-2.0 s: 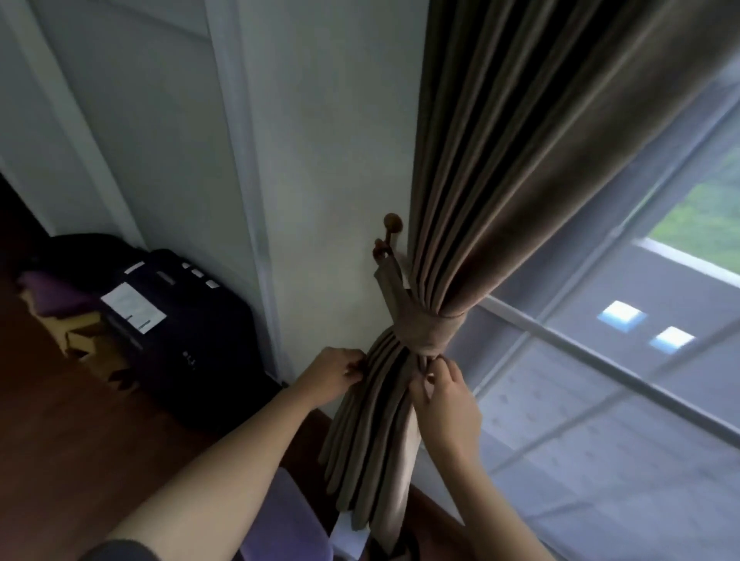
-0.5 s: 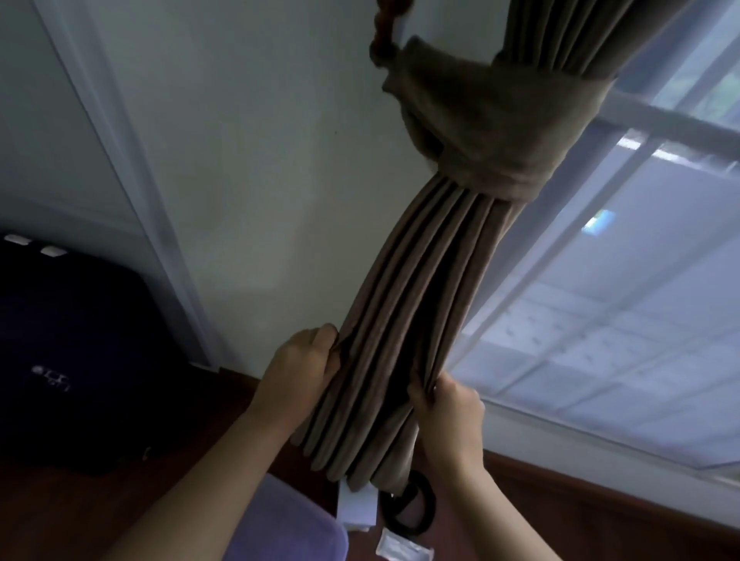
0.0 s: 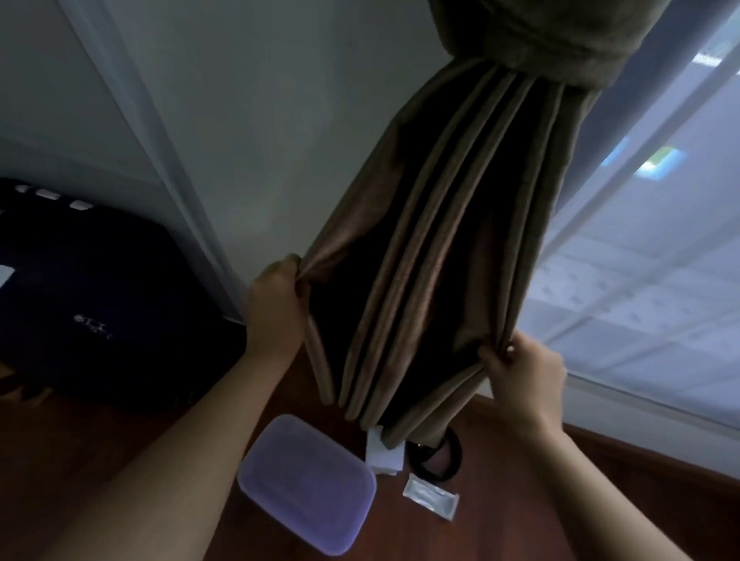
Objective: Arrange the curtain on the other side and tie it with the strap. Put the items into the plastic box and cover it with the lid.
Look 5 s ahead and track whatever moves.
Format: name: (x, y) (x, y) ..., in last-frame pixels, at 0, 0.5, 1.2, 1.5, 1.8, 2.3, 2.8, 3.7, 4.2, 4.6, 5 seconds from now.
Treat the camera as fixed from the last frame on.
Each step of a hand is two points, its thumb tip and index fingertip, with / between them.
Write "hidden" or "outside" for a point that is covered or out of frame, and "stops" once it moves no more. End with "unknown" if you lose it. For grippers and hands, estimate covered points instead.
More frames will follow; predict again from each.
brown pleated curtain: (422, 243) (434, 241) (394, 428) stops
purple plastic box: (310, 488) (310, 488) (310, 488) (310, 488) (311, 494) (319, 511) outside outside outside stops
purple plastic lid: (306, 484) (306, 484) (306, 484) (306, 484) (308, 490) (318, 507) outside outside outside (507, 553) outside
left hand: (305, 281)/(306, 287) (375, 339)/(390, 301) (320, 455)/(302, 420) (317, 505)/(301, 476) (284, 481)/(267, 461) (272, 472)/(257, 457) (396, 519)/(382, 502) (424, 522)/(408, 503) (432, 533)/(411, 516) (429, 510)/(415, 478) (394, 529)/(404, 503)
right hand: (483, 352)/(488, 352) (424, 382)/(435, 310) (422, 477)/(445, 434) (379, 517)/(396, 493) (346, 505)/(365, 495) (357, 520)/(367, 505) outside outside outside outside outside

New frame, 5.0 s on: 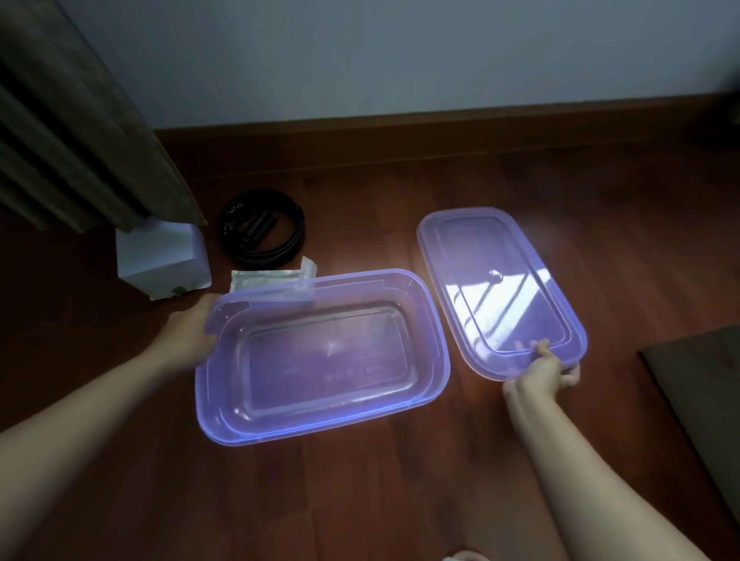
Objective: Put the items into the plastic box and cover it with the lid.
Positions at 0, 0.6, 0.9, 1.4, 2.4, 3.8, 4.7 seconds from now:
purple plastic lid: (499, 289) (485, 300) stops
small white cardboard box: (163, 258) (163, 258) (163, 258) (163, 254) (148, 271) (304, 355) (269, 349)
left hand: (210, 337)/(221, 300) (213, 339)/(221, 297) (211, 338)/(222, 298) (194, 285)/(171, 253) (159, 301)/(107, 267) (292, 359)/(271, 321) (244, 411)/(291, 359)
right hand: (533, 341)/(569, 354) (523, 358)/(545, 384) (480, 303)/(491, 298) (432, 346)/(430, 298) (432, 342)/(431, 298) (333, 360)/(332, 335) (431, 345)/(426, 282)

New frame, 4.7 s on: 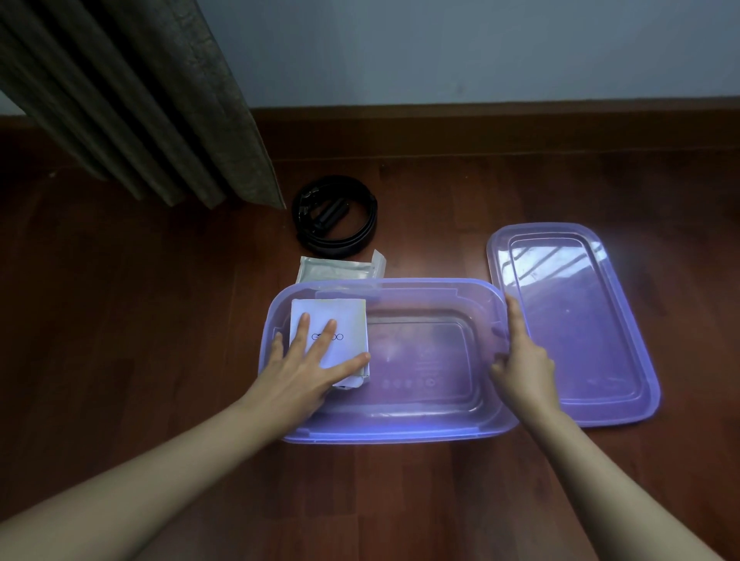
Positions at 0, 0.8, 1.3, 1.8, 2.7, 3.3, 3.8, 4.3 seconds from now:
coiled black belt: (334, 215) (334, 215) (352, 222) (354, 224) (443, 293) (433, 354) stops
small black cylinder: (331, 215) (331, 215) (331, 215) (331, 215) (331, 215) (331, 215) (351, 222) (355, 211)
left hand: (300, 401)/(352, 355) (329, 255)/(333, 236) (343, 224)/(341, 218) (338, 236)/(320, 223) (394, 278)/(411, 269) (399, 310)/(417, 306) (346, 234)/(350, 216) (362, 230)/(363, 222)
right hand: (506, 364)/(509, 293) (503, 363)/(507, 292) (505, 362)/(508, 292) (506, 363)/(510, 292) (509, 326)/(508, 291) stops

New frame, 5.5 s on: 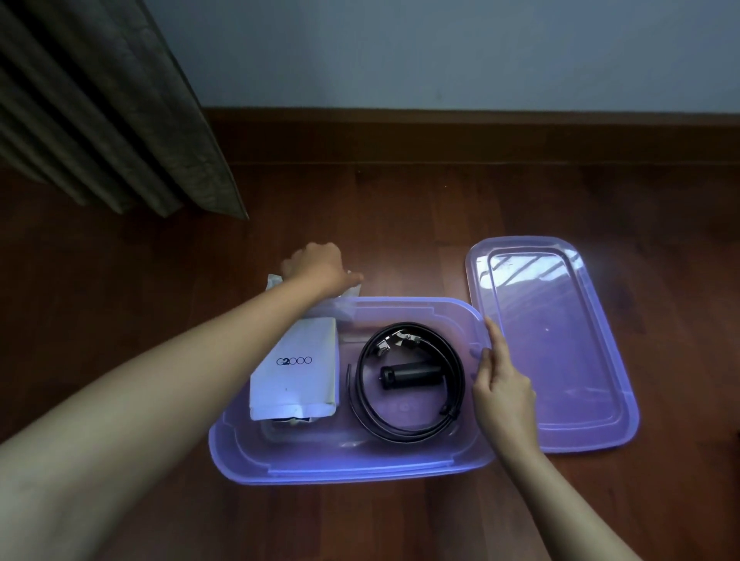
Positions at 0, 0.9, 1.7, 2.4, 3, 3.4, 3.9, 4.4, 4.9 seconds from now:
purple plastic lid: (550, 340) (550, 340) (550, 340) (550, 340) (550, 340) (550, 340) (544, 334) (564, 296) (380, 330)
white and clear packet with watch strap: (314, 290) (388, 274) (416, 318) (415, 346) (399, 336) (398, 342) stops
left hand: (354, 271)/(337, 274) (323, 215)/(325, 220) (373, 303)/(369, 301) (341, 341)/(344, 327) (338, 419)/(334, 337) (339, 411)/(330, 338) (340, 413)/(328, 336) (346, 376)/(337, 323) (255, 227)/(277, 237)
right hand: (481, 352)/(484, 314) (445, 304)/(443, 289) (434, 329)/(483, 286) (427, 358)/(436, 357) (402, 346)/(407, 358) (488, 318)/(503, 335) (574, 419)/(590, 471) (597, 384)/(610, 379) (515, 350)/(510, 312)

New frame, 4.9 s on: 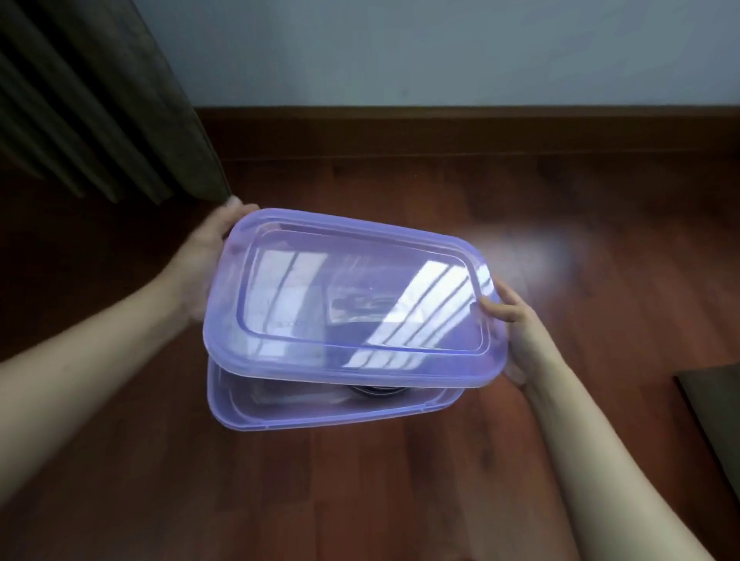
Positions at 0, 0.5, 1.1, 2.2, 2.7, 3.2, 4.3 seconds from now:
purple plastic lid: (358, 298) (335, 340) stops
left hand: (243, 200)/(262, 211) (239, 296)/(228, 272) (228, 281)/(229, 275) (234, 283)/(249, 314) (213, 308)/(252, 332) (227, 326)/(217, 374) (236, 267)/(247, 298)
right hand: (472, 303)/(469, 274) (442, 311)/(457, 295) (432, 308)/(456, 291) (443, 300)/(444, 336) (456, 297)/(446, 319) (437, 322)/(443, 340) (438, 256)/(429, 296)

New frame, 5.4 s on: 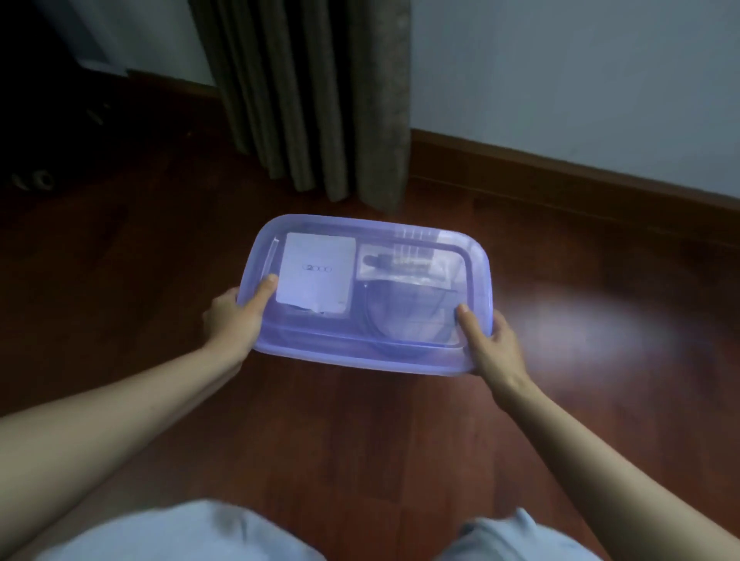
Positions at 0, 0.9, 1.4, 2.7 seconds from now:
purple plastic box: (367, 298) (117, 191) (119, 177) (131, 112)
purple plastic lid: (367, 291) (114, 185) (114, 172) (129, 106)
small white cardboard box: (316, 273) (59, 180) (70, 162) (94, 90)
coiled black belt: (409, 312) (166, 195) (162, 178) (155, 121)
white and clear packet with watch strap: (406, 266) (165, 159) (156, 148) (173, 100)
left hand: (270, 274)/(264, 302) outside/(44, 248) (105, 194)/(111, 206) (93, 135)/(103, 159)
right hand: (458, 306)/(459, 311) (198, 158)/(231, 176) (181, 178)/(229, 175) (164, 144)/(175, 116)

